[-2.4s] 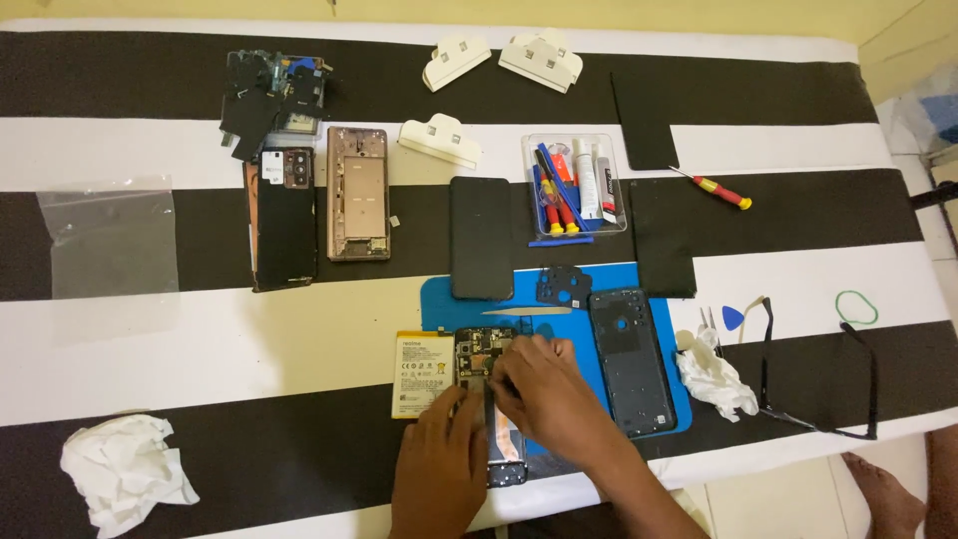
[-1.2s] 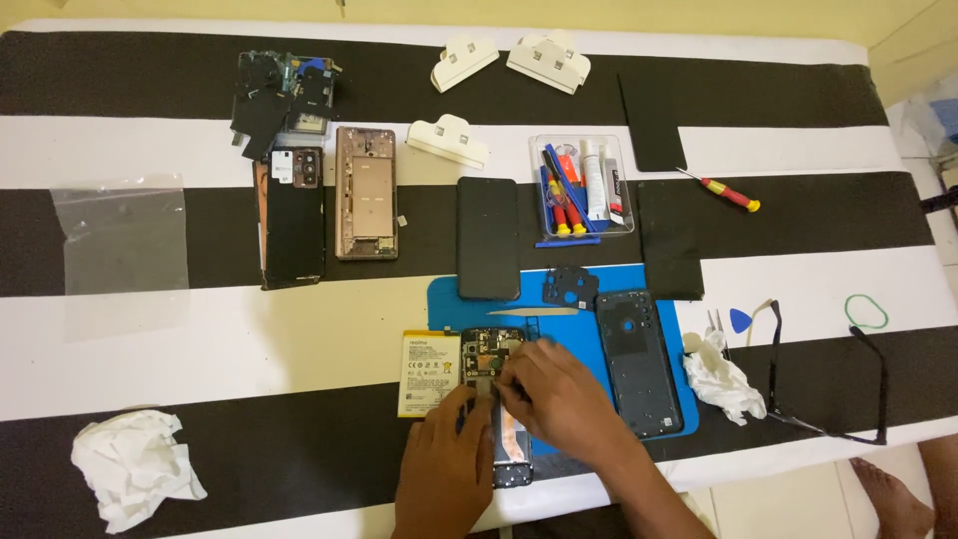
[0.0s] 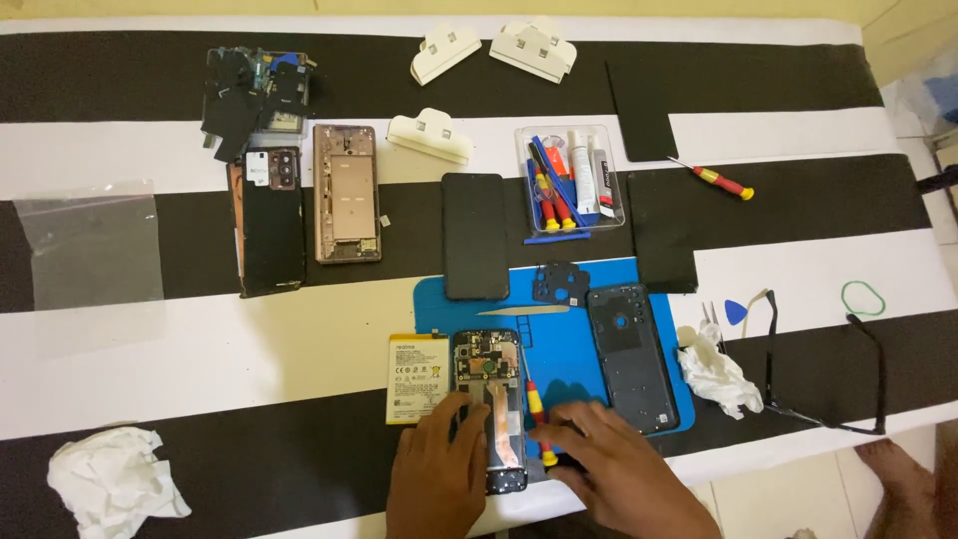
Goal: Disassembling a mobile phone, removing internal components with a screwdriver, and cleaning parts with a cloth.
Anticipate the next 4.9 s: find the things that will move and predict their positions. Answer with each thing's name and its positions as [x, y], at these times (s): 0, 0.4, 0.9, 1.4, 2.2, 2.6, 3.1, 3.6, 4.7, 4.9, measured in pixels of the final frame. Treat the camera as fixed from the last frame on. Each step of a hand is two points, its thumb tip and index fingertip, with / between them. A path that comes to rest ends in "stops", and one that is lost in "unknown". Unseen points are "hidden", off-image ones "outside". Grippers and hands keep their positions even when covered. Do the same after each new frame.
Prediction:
red and yellow screwdriver: [534, 407] [578, 374] [591, 357] [593, 363] [568, 367] stops
metal tweezers: [524, 310] [524, 310] [524, 310] [524, 310] [544, 306] [554, 343] stops
left hand: [481, 443]/[483, 409] [491, 425]/[491, 393] [516, 391]/[498, 333] [505, 395]/[498, 339] [503, 387]/[493, 332] stops
right hand: [556, 471]/[532, 436] [608, 409]/[596, 390] [618, 362]/[617, 353] [611, 379]/[618, 366] [546, 323]/[543, 313] [574, 354]/[546, 337] [560, 347]/[547, 333] stops

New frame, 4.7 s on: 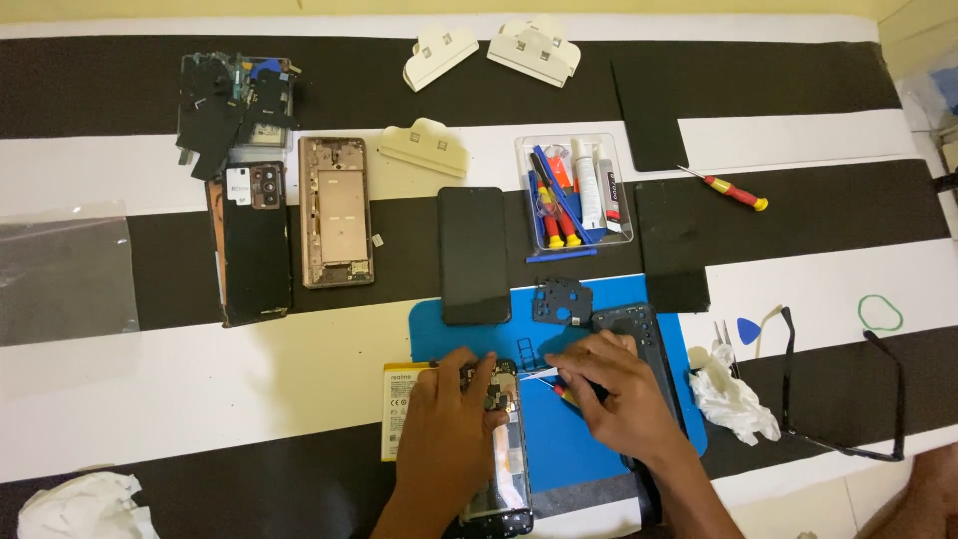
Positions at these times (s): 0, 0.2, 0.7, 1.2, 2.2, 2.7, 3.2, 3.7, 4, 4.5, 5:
metal tweezers: [558, 370] [560, 369] [560, 368] [559, 377] [558, 378] [597, 324] [602, 323] [584, 339] [579, 326] [590, 327] [594, 328]
phone motherboard: [497, 388] [497, 388] [497, 388] [493, 387] [490, 384] [546, 334] [547, 345] [531, 357] [495, 354] [465, 384] [460, 379]
left hand: [500, 413]/[492, 359] [503, 413]/[494, 359] [505, 420]/[496, 363] [497, 417]/[496, 364] [471, 483]/[467, 444] [468, 482]/[468, 443] [468, 481]/[467, 445] [521, 377]/[477, 323] [488, 372]/[481, 340] [454, 398]/[457, 356] [449, 395]/[443, 344]
right hand: [560, 379]/[547, 366] [559, 379]/[548, 365] [561, 379]/[549, 365] [546, 391]/[535, 378] [543, 390]/[541, 383] [601, 331]/[596, 326] [595, 327]/[592, 322] [580, 346]/[575, 338] [581, 342]/[577, 323] [585, 353]/[588, 326] [515, 389]/[524, 380]

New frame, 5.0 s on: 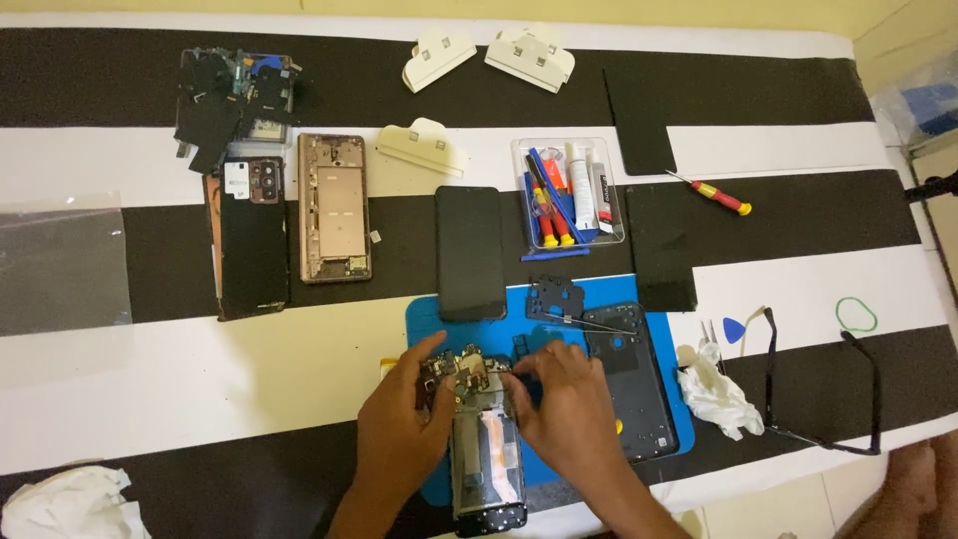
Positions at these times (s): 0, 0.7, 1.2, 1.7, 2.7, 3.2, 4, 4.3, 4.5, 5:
phone motherboard: [457, 373] [460, 372] [457, 369] [455, 372] [455, 370] [462, 375] [508, 418] [503, 417] stops
left hand: [447, 388]/[441, 339] [449, 384]/[447, 343] [449, 385]/[446, 343] [447, 385]/[443, 343] [446, 383]/[444, 344] [450, 392]/[449, 349] [498, 405]/[492, 397] [491, 407]/[486, 394] [490, 402]/[484, 394] [502, 426]/[492, 407]
right hand: [510, 383]/[519, 375] [510, 384]/[515, 383] [511, 385]/[516, 380] [513, 389]/[515, 384] [508, 392]/[512, 385] [503, 395]/[513, 391] [542, 468]/[556, 449] [529, 456]/[548, 449] [524, 455]/[540, 450] [529, 456]/[551, 447]

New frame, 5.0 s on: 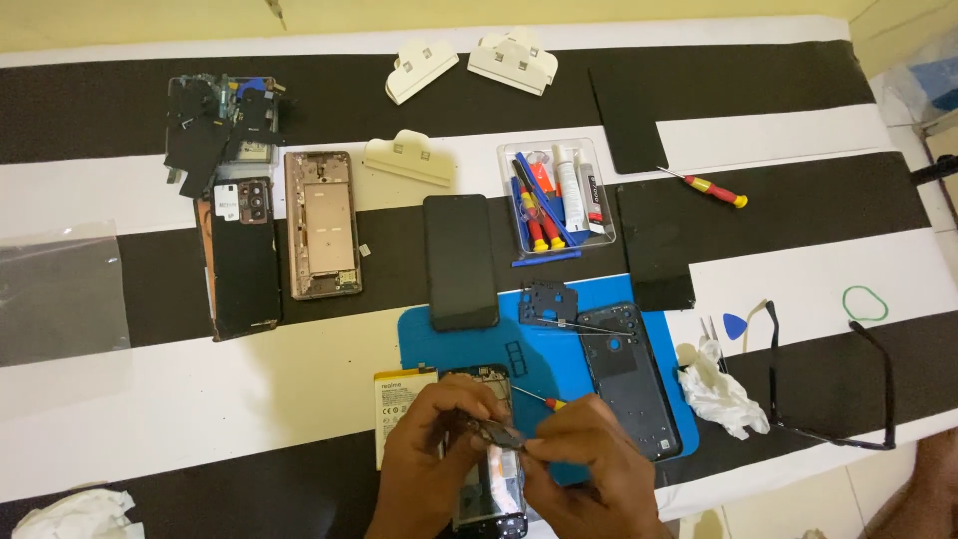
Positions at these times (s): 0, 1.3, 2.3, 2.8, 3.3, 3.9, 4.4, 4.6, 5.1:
phone motherboard: [489, 431] [455, 404] [468, 394] [467, 396] [469, 396] [468, 391] [466, 390] [468, 392] [459, 393]
left hand: [493, 434]/[482, 416] [456, 414]/[448, 386] [466, 400]/[456, 360] [466, 401]/[453, 353] [467, 402]/[455, 354] [465, 399]/[452, 355] [464, 400]/[452, 353] [463, 401]/[451, 352] [455, 394]/[444, 354]
right hand: [521, 464]/[541, 454] [513, 405]/[521, 397] [544, 411]/[542, 398] [517, 408]/[526, 408] [517, 405]/[527, 404] [523, 401]/[528, 389] [510, 400]/[520, 391] [509, 396]/[520, 394] [568, 381]/[569, 354]

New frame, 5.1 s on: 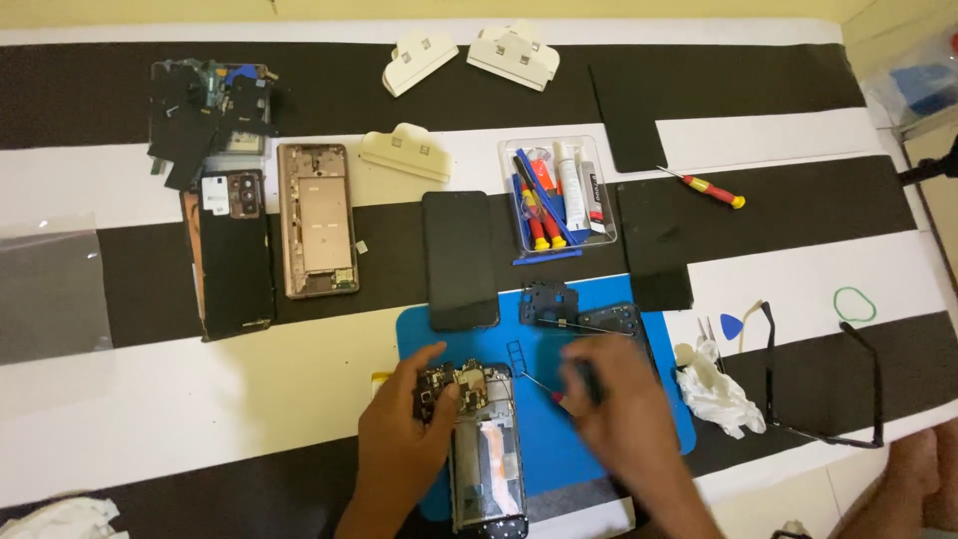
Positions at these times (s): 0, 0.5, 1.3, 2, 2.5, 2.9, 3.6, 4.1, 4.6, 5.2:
metal tweezers: [582, 326] [579, 369] [557, 381] [552, 382] [556, 390] stops
phone motherboard: [455, 389] [455, 389] [454, 393] [455, 392] [468, 389] [467, 383] [476, 374] stops
left hand: [452, 390]/[440, 349] [454, 391]/[442, 350] [455, 394]/[443, 350] [457, 394]/[446, 352] [462, 390]/[461, 335] [462, 375]/[458, 341] [460, 375]/[449, 353] [456, 367]/[438, 327] [460, 368]/[450, 338] [462, 371]/[452, 340]
right hand: [565, 379]/[567, 352] [571, 392]/[556, 377] [550, 394]/[544, 376] [544, 390]/[541, 387] [546, 398]/[541, 398] stops

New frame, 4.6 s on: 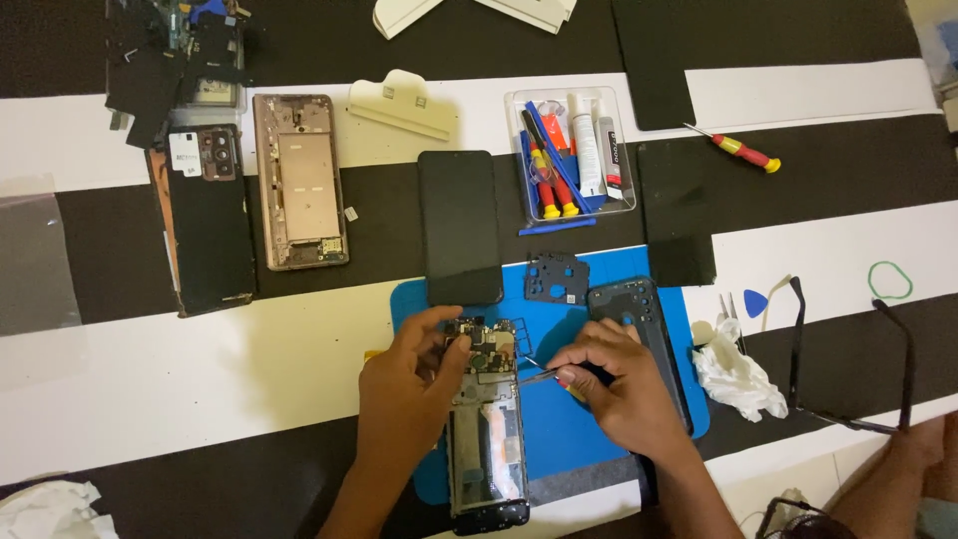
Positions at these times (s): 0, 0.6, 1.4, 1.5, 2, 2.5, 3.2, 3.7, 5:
metal tweezers: [567, 371] [568, 371] [567, 371] [567, 372] [567, 371] [567, 372] [573, 343] stops
phone motherboard: [479, 349] [481, 350] [473, 365] [474, 366] [475, 369] [474, 370] [478, 368] [486, 373] [479, 360]
left hand: [465, 347]/[455, 314] [467, 350]/[457, 316] [461, 356]/[465, 321] [463, 358]/[467, 323] [463, 364]/[468, 331] [463, 365]/[468, 332] [465, 364]/[470, 331] [467, 366]/[475, 339] [481, 374]/[468, 316]
right hand: [552, 379]/[550, 378] [554, 378]/[550, 378] [553, 378]/[549, 378] [553, 378]/[549, 377] [553, 379]/[549, 379] [551, 379]/[550, 380] [570, 369]/[571, 343] [526, 390]/[524, 387] [523, 394]/[518, 389]

